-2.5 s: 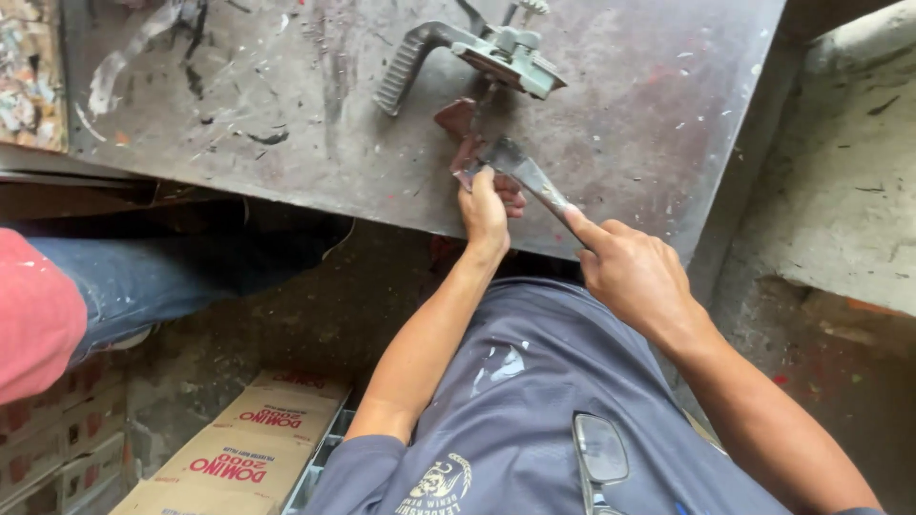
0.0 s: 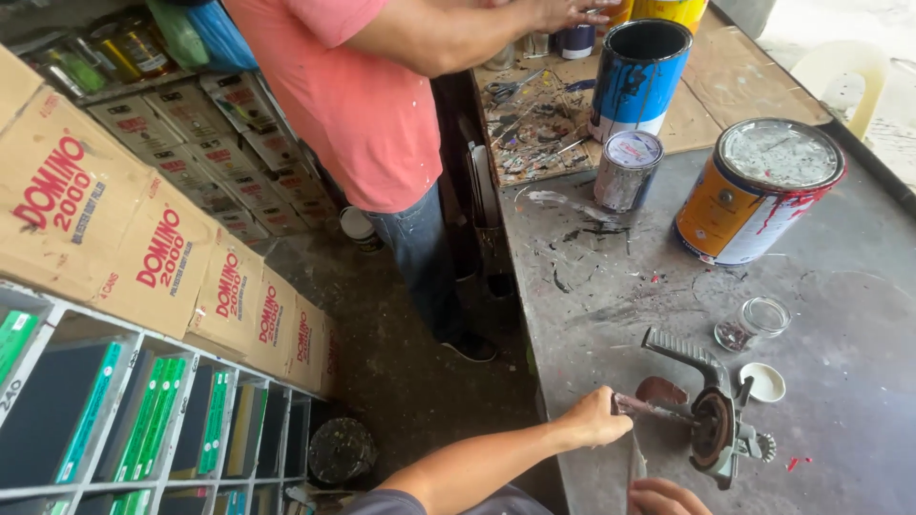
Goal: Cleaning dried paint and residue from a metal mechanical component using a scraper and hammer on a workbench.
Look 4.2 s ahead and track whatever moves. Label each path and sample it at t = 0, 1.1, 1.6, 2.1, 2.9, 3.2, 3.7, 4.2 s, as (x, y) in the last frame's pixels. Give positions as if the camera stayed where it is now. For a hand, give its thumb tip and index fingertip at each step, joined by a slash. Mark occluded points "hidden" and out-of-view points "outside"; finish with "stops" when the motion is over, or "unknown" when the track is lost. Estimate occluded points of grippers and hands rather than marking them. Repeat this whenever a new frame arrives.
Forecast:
metal paint mixing lid with paddle: (708, 422) (686, 432) (701, 447) (693, 442) (687, 439) (687, 438) (685, 437) (690, 429)
metal scraper with tube handle: (637, 472) (620, 458) (598, 446) (591, 443) (592, 434) (595, 431) (611, 427) (621, 443)
left hand: (619, 424)/(614, 420) (599, 435)/(600, 422) (617, 434)/(621, 422) (611, 430)/(612, 425) (603, 431)/(608, 427) (604, 430)/(608, 424) (593, 435)/(595, 431) (606, 436)/(609, 424)
right hand: (626, 512)/(621, 491) (564, 474)/(567, 479) (540, 451)/(546, 453) (531, 445)/(537, 445) (535, 431)/(537, 438) (543, 427)/(540, 435) (559, 418)/(564, 434) (562, 440)/(566, 445)

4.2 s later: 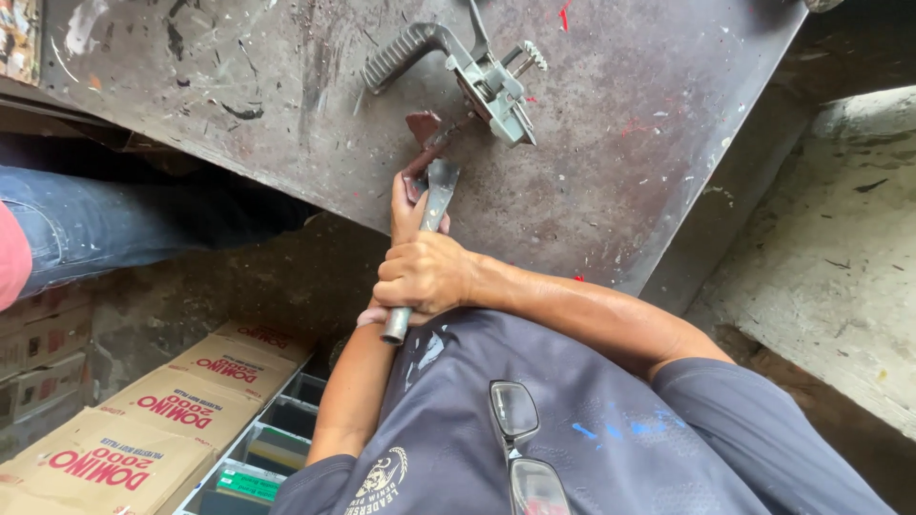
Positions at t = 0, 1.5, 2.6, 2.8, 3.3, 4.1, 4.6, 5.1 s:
metal paint mixing lid with paddle: (475, 97) (452, 96) (468, 110) (472, 110) (475, 119) (446, 178) (365, 80) (381, 54)
metal scraper with tube handle: (424, 240) (593, 152) (465, 278) (461, 281) (451, 280) (409, 280) (584, 196) (631, 176)
left hand: (436, 190)/(428, 176) (398, 154)/(392, 147) (430, 194)/(428, 184) (428, 196)/(428, 185) (428, 205)/(428, 197) (416, 220)/(418, 205) (378, 171)/(373, 157) (472, 163)/(445, 145)
right hand: (380, 320)/(396, 299) (675, 105)/(650, 111) (451, 360)/(455, 339) (445, 374)/(446, 346) (422, 363)/(440, 338) (372, 354)/(402, 332) (700, 173)/(630, 188) (771, 138)/(706, 161)

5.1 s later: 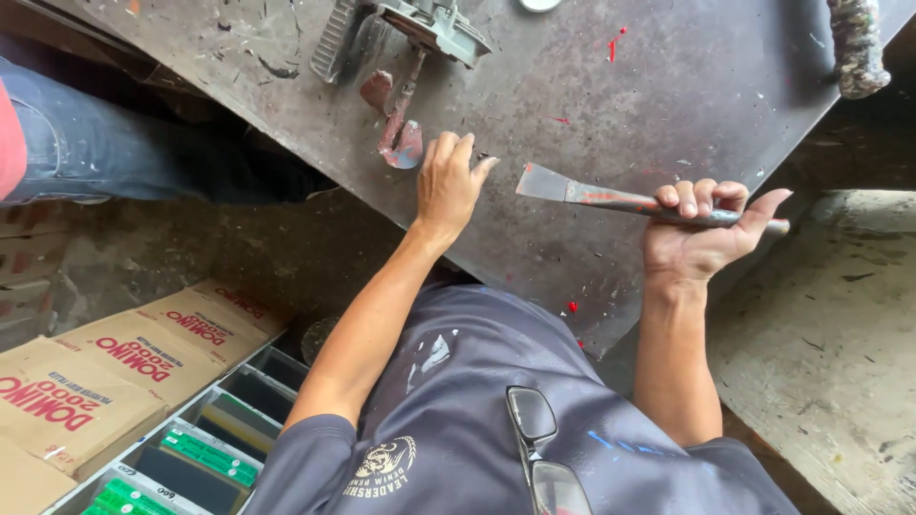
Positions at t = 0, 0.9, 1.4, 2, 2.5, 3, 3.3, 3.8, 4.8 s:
metal scraper with tube handle: (647, 205) (670, 224) (676, 234) (674, 232) (681, 230) (679, 230) (681, 223) (709, 223) (681, 202)
left hand: (493, 162)/(470, 139) outside outside (506, 56)/(498, 83) (449, 131)/(455, 145) (540, 178)/(538, 180) (537, 182)/(535, 182) (509, 45)/(510, 45) (573, 224)/(574, 148)
right hand: (789, 194)/(722, 204) (810, 217)/(743, 225) (822, 232)/(752, 237) (819, 231)/(755, 234) (825, 230)/(763, 233) (834, 225)/(771, 230) (843, 213)/(777, 220) (893, 233)/(814, 233) (873, 208)/(763, 212)

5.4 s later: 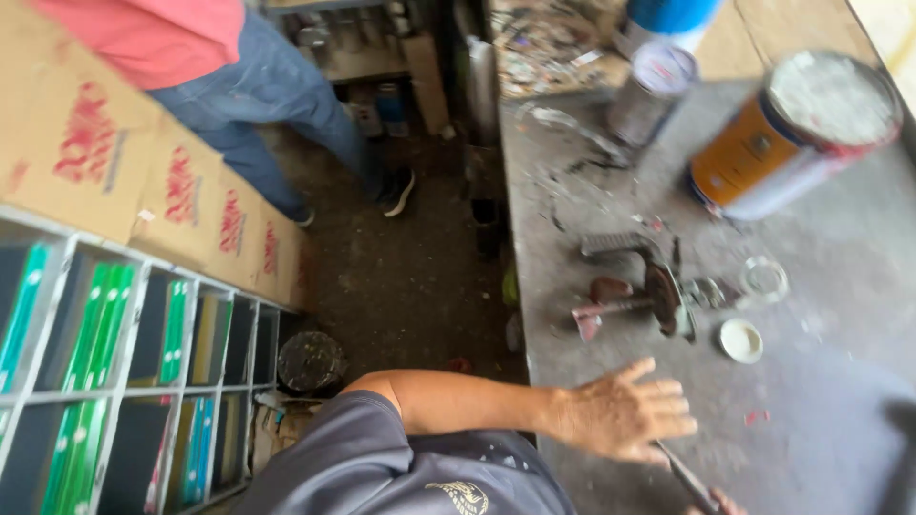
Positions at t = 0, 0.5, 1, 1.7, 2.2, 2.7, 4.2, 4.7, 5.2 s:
metal paint mixing lid with paddle: (658, 296) (658, 296) (658, 296) (658, 286) (648, 300) (641, 322) (612, 384) (631, 381) (637, 362)
metal scraper with tube handle: (690, 481) outside (710, 509) (729, 481) (727, 456) (732, 493) outside outside (642, 506)
left hand: (662, 468)/(690, 426) (572, 350)/(570, 305) (605, 306)/(613, 275) (654, 311)/(644, 322) (622, 321)/(637, 327) (616, 367)/(612, 363) (577, 417)/(586, 422) (626, 421)/(624, 428) (629, 394)/(633, 408)
right hand: outside outside outside (775, 487)/(757, 479) (758, 449)/(741, 448) (762, 494)/(741, 481) outside outside (628, 469)/(660, 432)

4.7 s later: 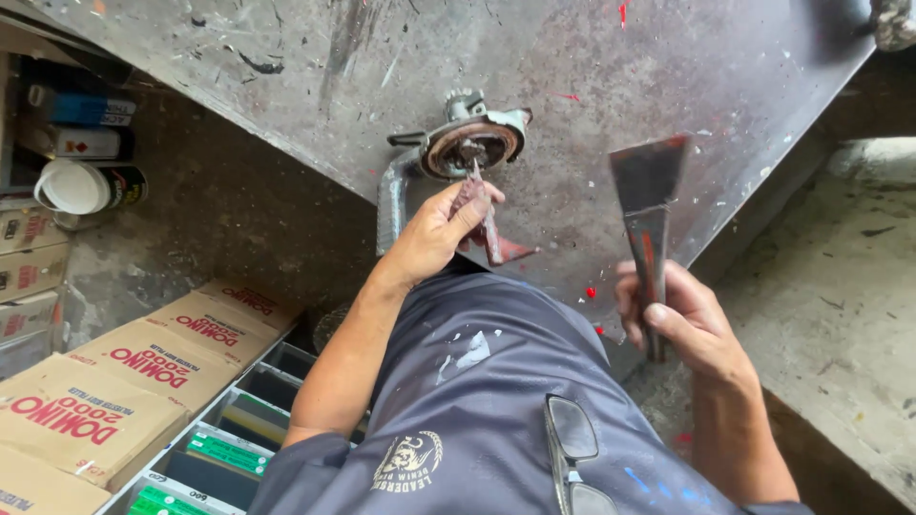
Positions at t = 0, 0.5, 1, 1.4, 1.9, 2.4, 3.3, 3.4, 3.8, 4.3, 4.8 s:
metal paint mixing lid with paddle: (467, 157) (453, 127) (447, 126) (446, 117) (441, 111) (437, 110) (440, 113) (443, 115) (446, 120) (437, 109) (436, 109)
metal scraper with tube handle: (650, 243) (567, 261) (481, 279) (473, 267) (470, 258) (465, 256) (463, 262) (461, 272) (460, 272) (463, 261) (464, 259)
left hand: (496, 202)/(506, 200) (475, 173)/(498, 170) (448, 232)/(452, 218) (450, 216)/(450, 217) (448, 205)/(448, 216) (448, 192)/(447, 211) (452, 191)/(447, 209) (449, 209)/(450, 209) (448, 224)/(450, 215) (449, 196)/(446, 207) (450, 186)/(446, 206)
right hand: (644, 303)/(621, 271) (526, 255)/(518, 194) (449, 246)/(459, 220) (444, 230)/(455, 200) (441, 220)/(453, 183) (442, 215)/(455, 179) (442, 218)/(456, 184) (438, 227)/(455, 194) (434, 229)/(448, 189) (443, 219)/(454, 179) (440, 210)/(458, 180)

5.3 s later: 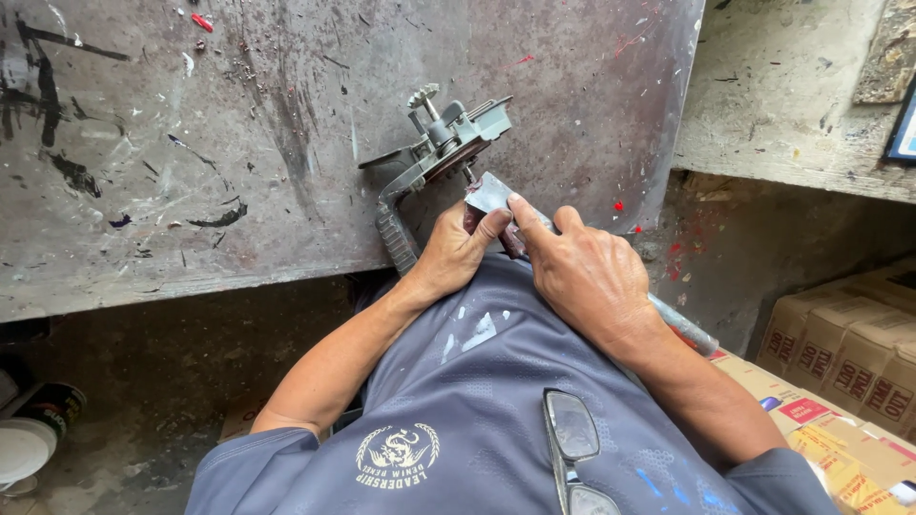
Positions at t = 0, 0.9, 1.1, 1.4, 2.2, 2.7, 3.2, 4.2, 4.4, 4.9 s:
metal paint mixing lid with paddle: (454, 157) (453, 156) (451, 158) (451, 154) (452, 162) (462, 154) (463, 131) stops
metal scraper with tube handle: (581, 263) (600, 279) (594, 277) (585, 267) (577, 258) (578, 265) (611, 273) (651, 248) (646, 243) (615, 219)
left hand: (521, 211)/(518, 231) (521, 247)/(503, 226) (518, 241)/(501, 229) (521, 224)/(509, 229) (511, 208)/(508, 253) (510, 270)/(484, 198) (485, 220)/(483, 200) outside (468, 72)/(471, 51) (517, 193)/(505, 143)
right hand: (533, 239)/(515, 199) (545, 263)/(524, 228) (539, 260)/(518, 224) (534, 246)/(515, 208) (523, 237)/(504, 201) (532, 249)/(521, 219) (556, 260)/(544, 233) (622, 246)/(640, 211) (614, 227)/(634, 191) (589, 214)/(595, 174)

